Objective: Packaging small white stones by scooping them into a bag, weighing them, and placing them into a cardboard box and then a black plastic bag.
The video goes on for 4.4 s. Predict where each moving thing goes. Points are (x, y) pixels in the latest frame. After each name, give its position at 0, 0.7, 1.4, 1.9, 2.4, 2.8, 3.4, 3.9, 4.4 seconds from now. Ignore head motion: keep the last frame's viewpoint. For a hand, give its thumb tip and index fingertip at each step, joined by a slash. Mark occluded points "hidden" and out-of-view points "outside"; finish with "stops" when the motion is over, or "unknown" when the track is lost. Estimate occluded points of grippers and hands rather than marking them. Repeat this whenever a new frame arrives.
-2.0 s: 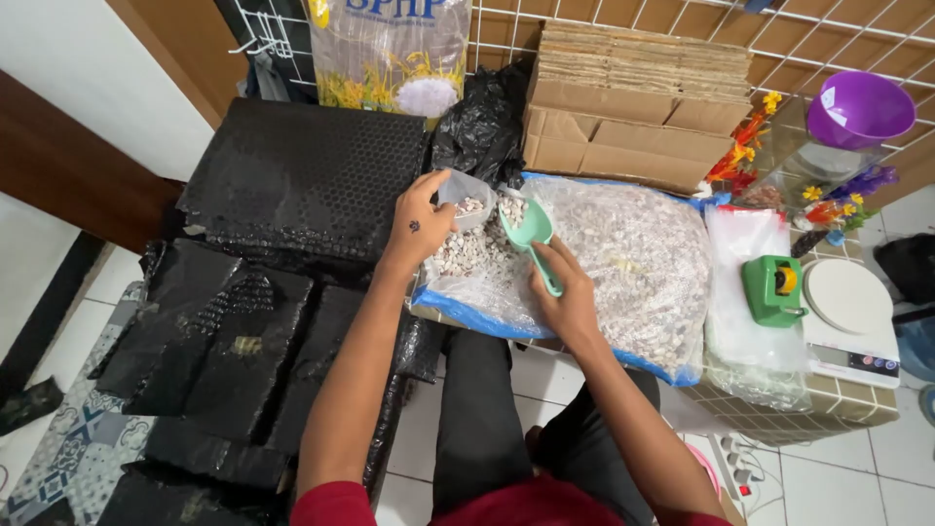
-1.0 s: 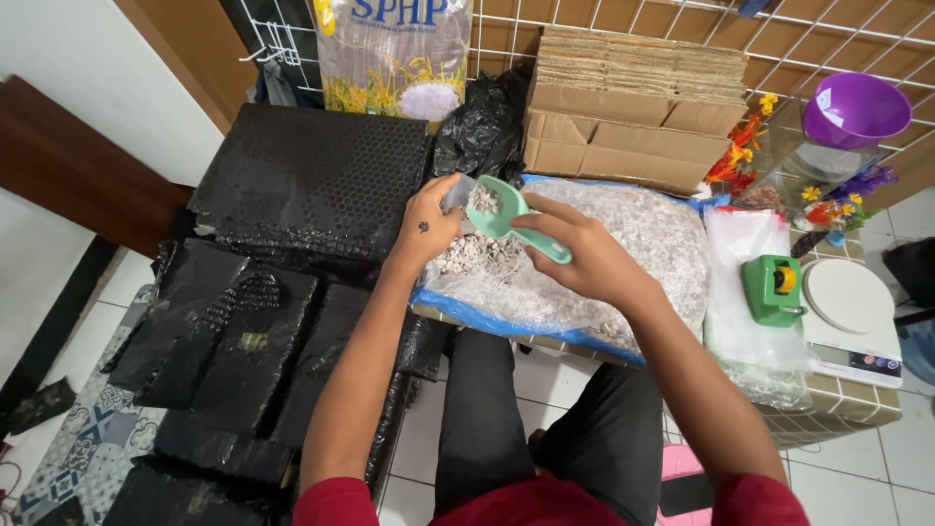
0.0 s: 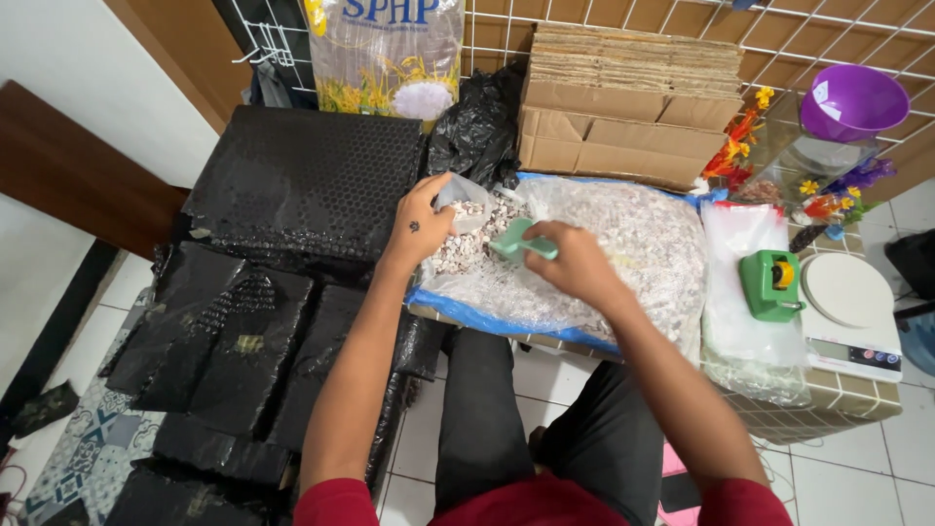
mint green plastic scoop: (517, 241) (521, 226) (515, 212) (476, 191) (545, 202) (511, 232) stops
small clear plastic bag of stones: (465, 206) (458, 204) (459, 203) (460, 210) (466, 200) (477, 199) (555, 227) (680, 269) (775, 315)
left hand: (445, 214)/(449, 178) (434, 211)/(436, 177) (442, 210)/(443, 177) (449, 210)/(450, 178) (448, 206)/(451, 173) (456, 205)/(460, 170) (520, 234)/(545, 223) (651, 265)/(676, 245) (746, 299)/(783, 289)
right hand: (528, 257)/(527, 239) (526, 260)/(524, 235) (534, 252)/(532, 228) (522, 238)/(489, 230) (556, 236)/(554, 210) (538, 253)/(532, 234) (591, 225)/(579, 196) (732, 291)/(719, 274) (866, 383)/(855, 369)

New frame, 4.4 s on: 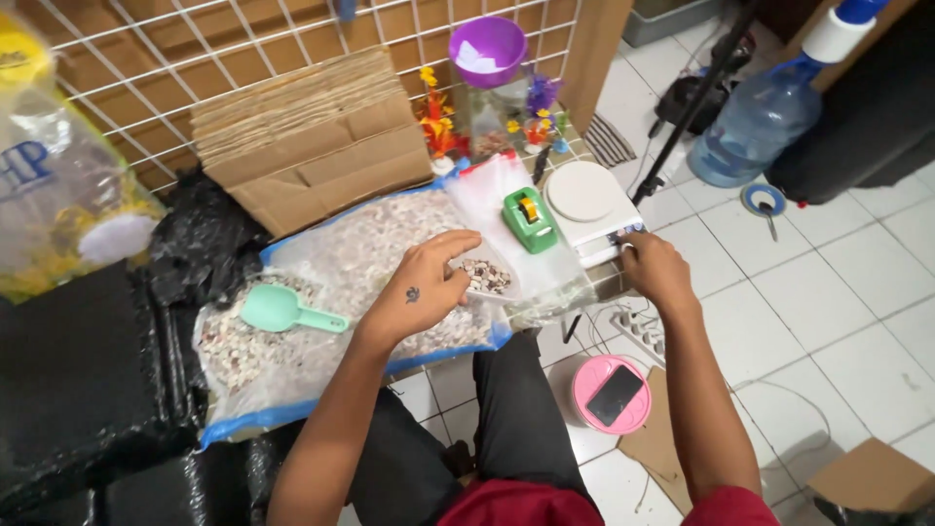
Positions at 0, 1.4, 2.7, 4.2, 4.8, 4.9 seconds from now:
small clear plastic bag of stones: (485, 273) (531, 270) (601, 186) (583, 188) stops
left hand: (452, 276)/(481, 246) (503, 268)/(527, 235) (583, 176)/(596, 161) (607, 368)/(590, 348) (505, 430)/(496, 442) (475, 427)/(458, 428)
right hand: (629, 254)/(620, 246) (640, 253)/(627, 238) (635, 171)/(625, 173) (686, 54)/(674, 38) (443, 65)/(429, 51) (392, 84)/(380, 74)

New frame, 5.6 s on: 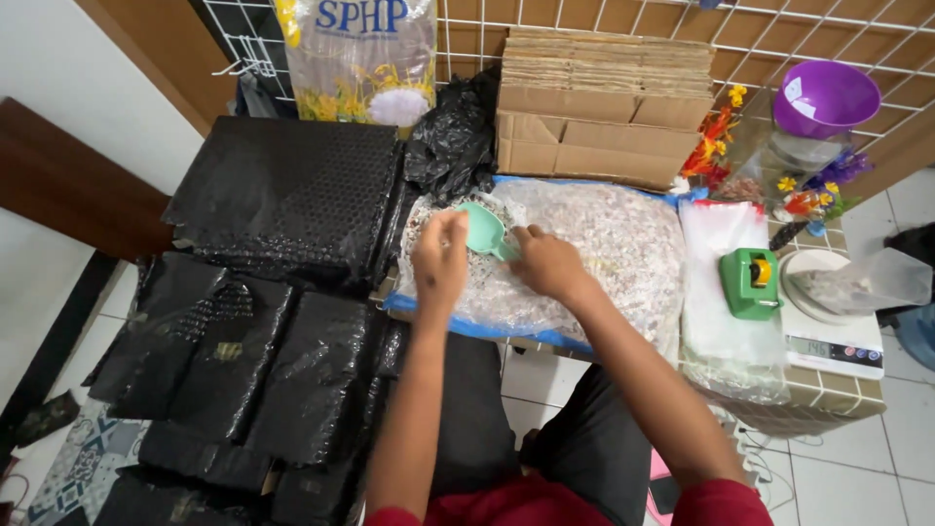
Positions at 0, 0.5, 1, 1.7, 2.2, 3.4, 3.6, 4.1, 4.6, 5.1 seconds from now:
mint green plastic scoop: (486, 232) (493, 235) (505, 228) (533, 215) (570, 208) outside outside outside outside outside
small clear plastic bag of stones: (856, 283) (856, 283) (856, 283) (856, 283) (856, 283) (903, 289) (895, 300) (915, 302) outside outside
left hand: (465, 218)/(468, 217) (461, 246)/(446, 216) (465, 237)/(465, 203) (485, 202)/(483, 193) (533, 201)/(531, 194) (886, 274)/(878, 257) (890, 285)/(884, 256) (876, 273)/(885, 272) (919, 282)/(929, 273) outside
right hand: (518, 269)/(517, 235) (523, 251)/(516, 236) (543, 241)/(532, 233) (585, 233)/(569, 223) (645, 215)/(621, 208) outside outside outside outside outside

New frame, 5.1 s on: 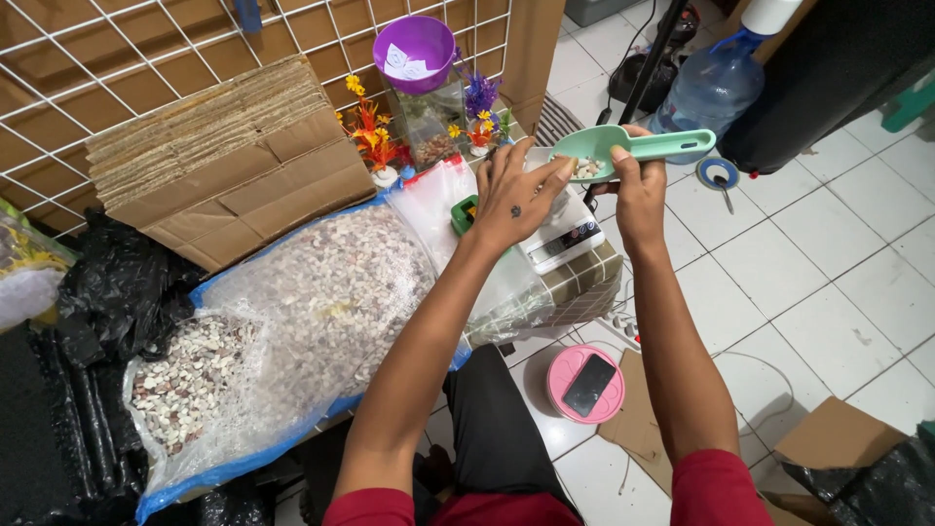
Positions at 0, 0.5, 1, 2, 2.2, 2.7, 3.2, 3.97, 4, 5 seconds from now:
mint green plastic scoop: (609, 150) (613, 150) (613, 150) (617, 153) (618, 153) (619, 153) (598, 156) (216, 340) (220, 335) (562, 160)
small clear plastic bag of stones: (562, 200) (562, 200) (562, 200) (562, 200) (562, 200) (562, 200) (562, 200) (562, 200) (562, 200) (539, 198)
left hand: (566, 170)/(566, 162) (547, 167)/(535, 156) (561, 166)/(554, 155) (560, 171)/(550, 156) (562, 171)/(551, 157) (555, 170)/(550, 155) (516, 169)/(515, 151) (405, 351)/(413, 325) (397, 354)/(406, 327) (526, 219)/(521, 181)
right hand: (620, 146)/(625, 127) (625, 146)/(631, 127) (626, 146)/(632, 128) (633, 147)/(637, 129) (635, 146)/(638, 129) (643, 147)/(644, 131) (632, 148)/(622, 135) (217, 359)/(191, 316) (218, 356)/(187, 315) (555, 173)/(564, 148)

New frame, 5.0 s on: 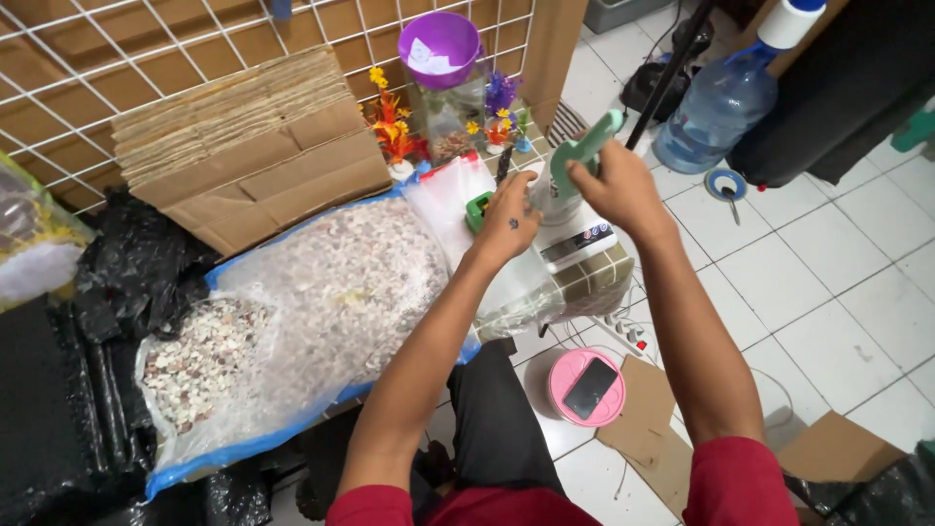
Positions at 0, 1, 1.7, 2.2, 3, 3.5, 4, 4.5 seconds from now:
mint green plastic scoop: (577, 158) (571, 168) (570, 170) (602, 157) (635, 149) (641, 154) (640, 157) (650, 156)
left hand: (538, 215)/(534, 177) (536, 214)/(528, 182) (541, 220)/(528, 188) (538, 212)/(523, 177) (575, 152)/(570, 146) (568, 152)/(576, 154) (567, 158)/(573, 152) (563, 156)/(568, 149)
right hand: (569, 170)/(580, 145) (574, 168)/(582, 156) (574, 172)/(580, 156) (623, 154)/(621, 151) (663, 147)/(659, 135) (667, 151)/(664, 139) (665, 155)/(666, 142) (677, 158)/(678, 145)

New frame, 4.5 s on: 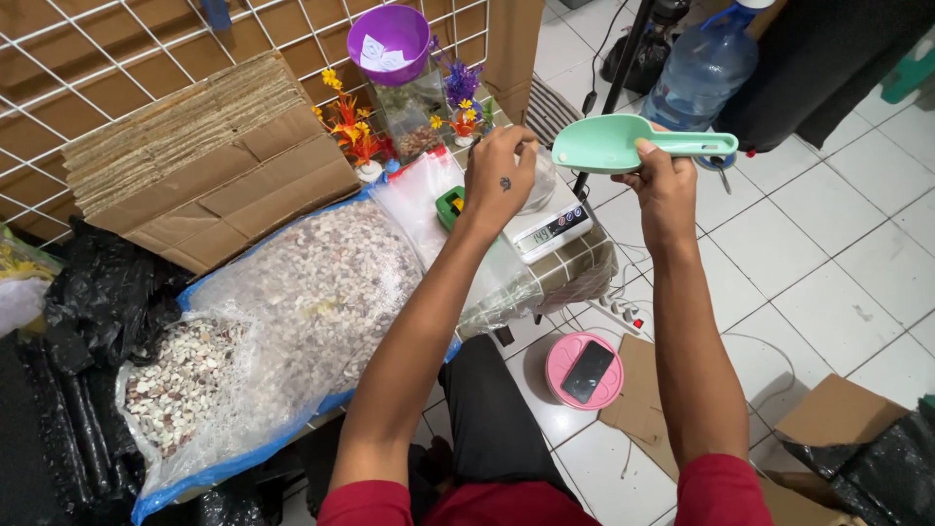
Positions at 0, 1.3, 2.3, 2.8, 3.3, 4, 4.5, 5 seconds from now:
mint green plastic scoop: (619, 143) (605, 149) (645, 169) (546, 264) (581, 183) (538, 158) stops
small clear plastic bag of stones: (539, 183) (539, 183) (539, 183) (539, 183) (539, 183) (518, 188) stops
left hand: (529, 150)/(534, 142) (540, 161)/(552, 152) (527, 152)/(530, 142) (527, 513)/(572, 482) unknown
right hand: (645, 144)/(648, 129) (621, 149)/(625, 127) (672, 174)/(672, 157) (574, 267)/(566, 255) (595, 193)/(609, 169) (543, 162)/(549, 137) stops

